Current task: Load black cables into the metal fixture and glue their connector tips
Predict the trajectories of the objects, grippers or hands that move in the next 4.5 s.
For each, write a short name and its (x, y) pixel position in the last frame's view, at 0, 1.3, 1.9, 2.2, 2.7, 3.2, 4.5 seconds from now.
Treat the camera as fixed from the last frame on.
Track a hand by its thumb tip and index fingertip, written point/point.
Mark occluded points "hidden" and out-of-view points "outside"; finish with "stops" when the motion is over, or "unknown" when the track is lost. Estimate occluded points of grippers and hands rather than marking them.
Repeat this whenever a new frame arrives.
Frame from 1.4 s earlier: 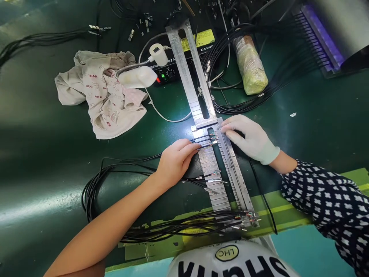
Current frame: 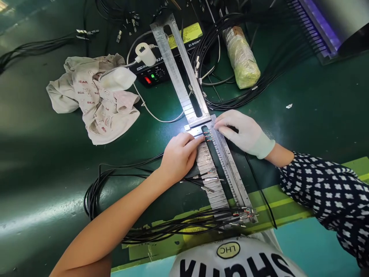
black cable with connector tip: (205, 140) (197, 144) stops
black cable with connector tip: (203, 174) (203, 162) (197, 146) stops
black cable with connector tip: hidden hidden (199, 175) (199, 175) (199, 175) (199, 175) (199, 154)
left hand: (197, 147)/(205, 139) (203, 163)/(205, 162) (188, 170)/(194, 165) (195, 151)/(200, 148) (199, 149)/(205, 144) (192, 158)/(202, 149) (194, 159)/(196, 157)
right hand: (220, 128)/(215, 130) (213, 166)/(214, 160) (214, 145)/(213, 147) (215, 136)/(213, 138) (216, 134)/(214, 136) (217, 135)/(215, 137) (219, 142)/(213, 133)

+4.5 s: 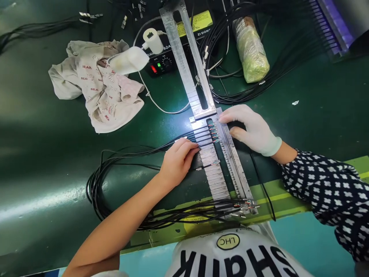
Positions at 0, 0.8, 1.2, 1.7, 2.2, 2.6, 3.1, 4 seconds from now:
black cable with connector tip: (203, 167) (203, 167) (203, 167) (203, 167) (194, 167) (198, 161) (198, 164) (187, 161)
left hand: (199, 150)/(201, 148) (196, 151)/(205, 143) (192, 151)/(203, 143) (203, 150)/(211, 144) (182, 172)/(184, 165) (191, 166)/(192, 162) (191, 170)/(192, 165) (169, 168)/(171, 160)
right hand: (227, 133)/(220, 123) (226, 124)/(220, 123) (226, 123)/(221, 125) (230, 140)/(226, 138) (217, 159)/(220, 159) (218, 156)/(218, 154) (217, 157)/(218, 156) (217, 153)/(220, 154)

